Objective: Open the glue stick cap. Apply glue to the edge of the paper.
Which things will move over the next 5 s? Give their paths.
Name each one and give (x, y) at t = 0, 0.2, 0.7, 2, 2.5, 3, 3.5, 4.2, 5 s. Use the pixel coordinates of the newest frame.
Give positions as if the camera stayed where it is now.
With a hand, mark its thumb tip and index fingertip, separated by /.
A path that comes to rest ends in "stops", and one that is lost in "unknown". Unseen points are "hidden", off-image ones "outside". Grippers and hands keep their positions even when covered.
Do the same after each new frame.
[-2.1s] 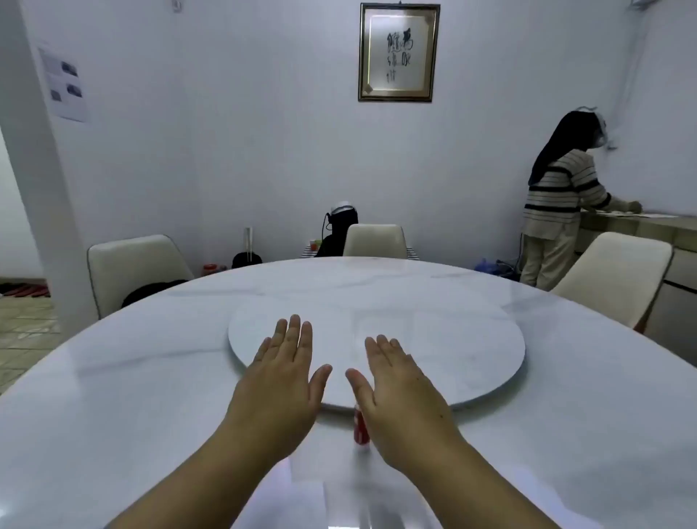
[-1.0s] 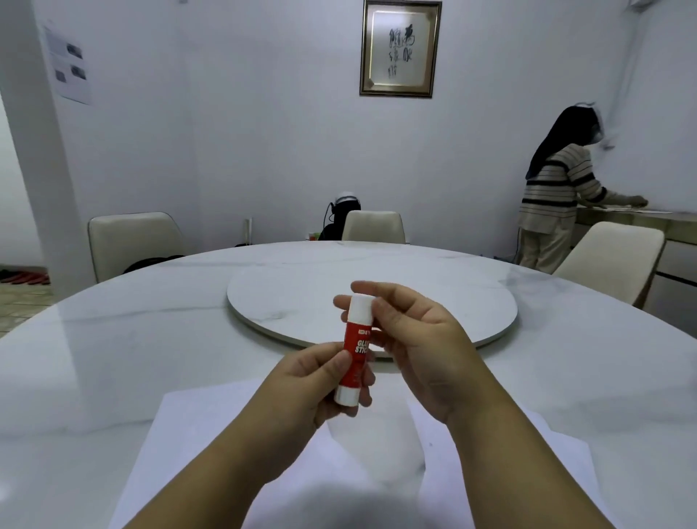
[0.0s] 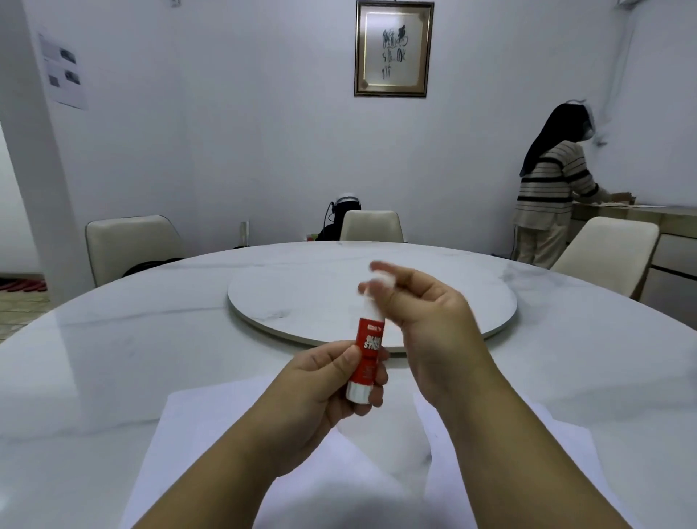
red and white glue stick: (367, 351) (340, 333) (321, 320) (329, 329) (324, 325) (326, 325) (332, 331) (439, 364) (311, 381)
white glue stick cap: (378, 287) (425, 273) (384, 363) (390, 361) stops
white paper sheet with torn edge: (321, 488) (321, 488) (321, 488) (321, 488) (321, 488) (321, 488) (321, 488) (280, 515) (279, 526)
left hand: (363, 347)/(391, 360) (332, 333)/(365, 332) (312, 319)/(333, 304) (325, 332)/(335, 316) (321, 329)/(335, 310) (323, 330)/(335, 311) (329, 336)/(341, 317) (300, 466)/(297, 404) (291, 427)/(298, 385)
right hand: (368, 282)/(369, 266) (409, 273)/(420, 258) (395, 365)/(381, 361) (354, 342)/(323, 402) (359, 347)/(328, 371) (365, 339)/(337, 397) (367, 336)/(340, 396) (447, 333)/(442, 343) (307, 369)/(311, 376)

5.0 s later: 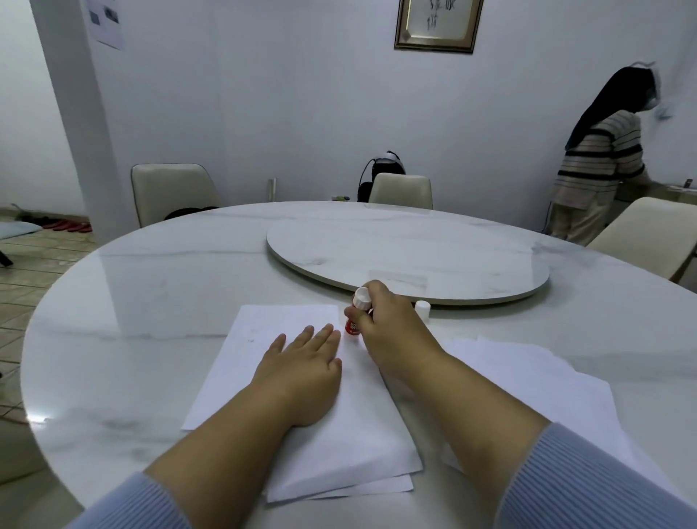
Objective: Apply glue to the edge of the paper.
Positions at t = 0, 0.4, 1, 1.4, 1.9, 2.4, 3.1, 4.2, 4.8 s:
red and white glue stick: (357, 313) (384, 386) (464, 325) (436, 322) (406, 316) (431, 319) (494, 321) (479, 337) (444, 331)
white paper sheet with torn edge: (332, 414) (332, 414) (332, 414) (332, 414) (332, 414) (332, 414) (338, 405) (319, 403) (326, 422)
white rectangular paper sheet: (261, 362) (261, 362) (261, 362) (261, 362) (261, 362) (261, 362) (316, 340) (359, 346) (402, 369)
left hand: (334, 352)/(339, 320) (335, 352)/(339, 322) (360, 354)/(355, 299) (437, 309)/(441, 301) (379, 289)/(403, 281) (396, 294)/(397, 286) (381, 396)/(373, 348) (352, 410)/(370, 358) (349, 372)/(336, 331)
right hand: (351, 304)/(356, 310) (368, 366)/(384, 377) (490, 317)/(477, 307) (460, 320)/(411, 343) (425, 344)/(405, 371) (451, 322)/(424, 339) (508, 309)/(500, 327) (484, 318)/(473, 342) (451, 321)/(436, 318)

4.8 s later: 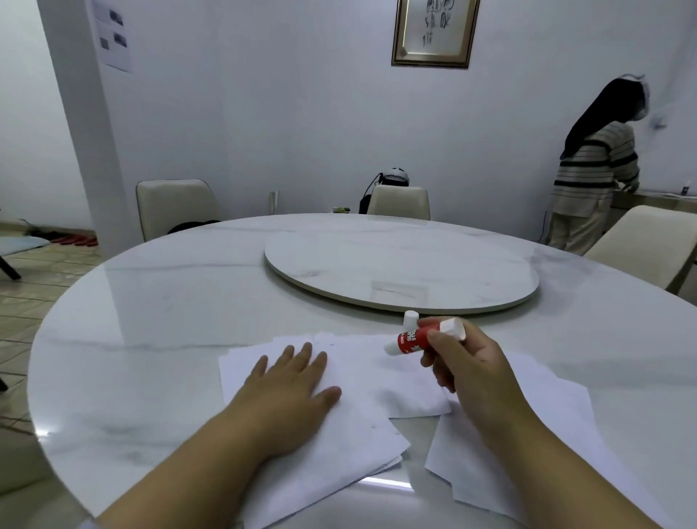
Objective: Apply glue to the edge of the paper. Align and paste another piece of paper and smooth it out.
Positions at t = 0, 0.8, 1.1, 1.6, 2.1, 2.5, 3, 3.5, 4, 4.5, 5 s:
red and white glue stick: (423, 338) (357, 365) (416, 432) (437, 338) (388, 324) (356, 333) (441, 291) (444, 293) (442, 306) stops
white paper sheet with torn edge: (310, 425) (311, 433) (311, 433) (262, 416) (278, 392) (283, 384) stops
white paper half sheet: (512, 423) (512, 423) (512, 423) (512, 423) (512, 423) (512, 423) (512, 423) (512, 423) (512, 423) (521, 423) (383, 281)
white rectangular paper sheet: (381, 374) (374, 377) (374, 377) (384, 431) (343, 465) stops
left hand: (335, 379)/(325, 340) (321, 377)/(320, 341) (339, 388)/(322, 343) (317, 398)/(329, 352) (329, 388)/(346, 352) (334, 393)/(337, 349) (331, 389)/(340, 346) (336, 382)/(346, 338) (335, 384)/(346, 341) (312, 325)/(325, 309) (265, 320)/(308, 274)
right hand: (430, 329)/(415, 326) (359, 367)/(355, 368) (411, 407)/(407, 420) (447, 327)/(431, 338) (388, 324)/(379, 328) (352, 332)/(348, 337) (446, 314)/(443, 291) (435, 305)/(442, 296) (483, 368)/(495, 335) (517, 390)/(511, 355) (428, 226)/(447, 146)

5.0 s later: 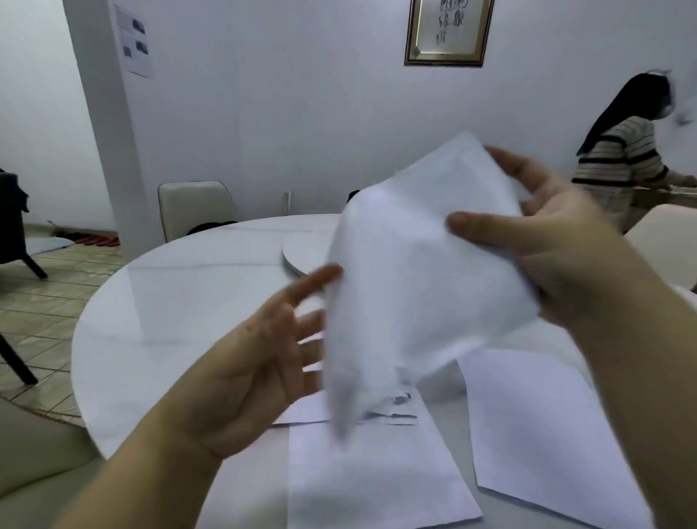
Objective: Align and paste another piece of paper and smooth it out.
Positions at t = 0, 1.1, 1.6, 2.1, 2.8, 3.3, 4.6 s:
white paper half sheet: (419, 278) (323, 370) (322, 371) (322, 373) (328, 382) stops
left hand: (305, 315)/(338, 273) (256, 382)/(259, 375) (252, 392)/(258, 378) (253, 395)/(258, 379) (319, 365)/(317, 333) (311, 363)/(301, 330) (312, 363)/(276, 329)
right hand: (457, 226)/(473, 149) (368, 373)/(367, 358) (367, 377)/(365, 364) (367, 375)/(365, 364) (350, 361)/(356, 332) (358, 360)/(367, 332) (375, 349)/(380, 342)

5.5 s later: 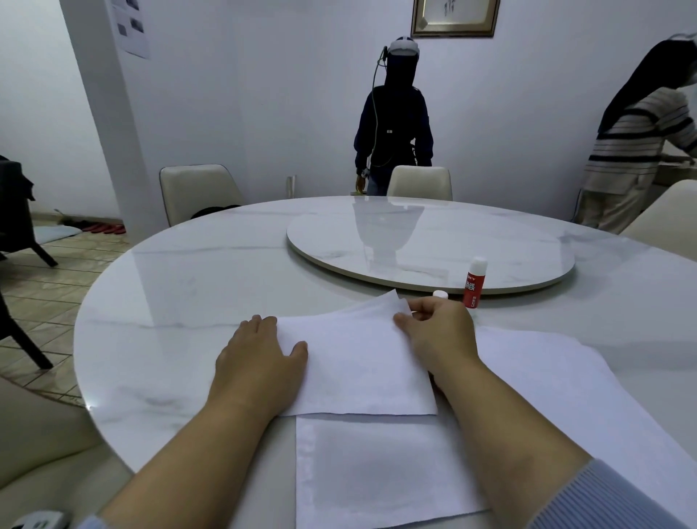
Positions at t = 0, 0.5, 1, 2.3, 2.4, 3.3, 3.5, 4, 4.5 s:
white paper half sheet: (338, 363) (339, 360) (343, 357) (350, 351) (352, 344) (368, 326) (368, 328) (418, 230) (560, 245)
left hand: (297, 334)/(271, 309) (288, 332)/(271, 316) (281, 328)/(264, 310) (272, 320)/(269, 332) (270, 317)/(267, 332) (284, 306)/(278, 273) (285, 309)/(277, 285) (238, 291)/(259, 285) (355, 373)/(343, 349)
right hand: (398, 312)/(397, 307) (395, 305)/(398, 301) (398, 314)/(406, 298) (401, 342)/(386, 328) (402, 335)/(384, 320) (430, 301)/(447, 256) (428, 308)/(449, 259) (473, 248)/(467, 225) (558, 278)/(569, 259)

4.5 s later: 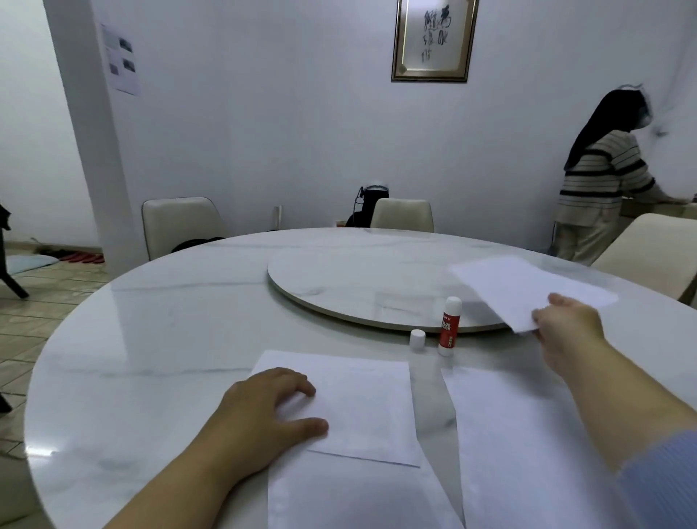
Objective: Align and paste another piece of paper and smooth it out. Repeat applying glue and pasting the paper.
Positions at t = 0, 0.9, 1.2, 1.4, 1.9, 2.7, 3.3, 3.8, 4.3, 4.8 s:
red and white glue stick: (450, 325) (447, 328) (413, 316) (394, 340) (397, 387) (387, 347) (393, 347) (394, 458) (430, 346) (410, 379)
white paper half sheet: (527, 289) (504, 327) stops
white paper half sheet: (335, 406) (335, 406) (335, 406) (335, 406) (335, 406) (329, 427) (327, 424) (327, 424) (318, 419) (318, 428)
white rectangular paper sheet: (359, 491) (359, 491) (359, 491) (359, 491) (359, 491) (357, 518) (356, 520) (356, 520) (342, 512) (333, 528)
left hand: (328, 425)/(317, 397) (313, 394)/(306, 391) (350, 353)/(344, 333) (364, 378)/(363, 348) (362, 380)/(364, 350) (351, 391)/(348, 356) (350, 392)/(348, 357) (352, 393)/(348, 358) (383, 415)/(383, 372) (382, 429)/(380, 375)
right hand: (531, 317)/(541, 298) (436, 322)/(449, 321) (400, 312)/(404, 308) (378, 343)/(387, 339) (383, 379)/(398, 376) (386, 345)/(377, 337) (392, 343)/(387, 346) (389, 435)/(374, 456) (428, 339)/(420, 341) (409, 366)/(399, 373)

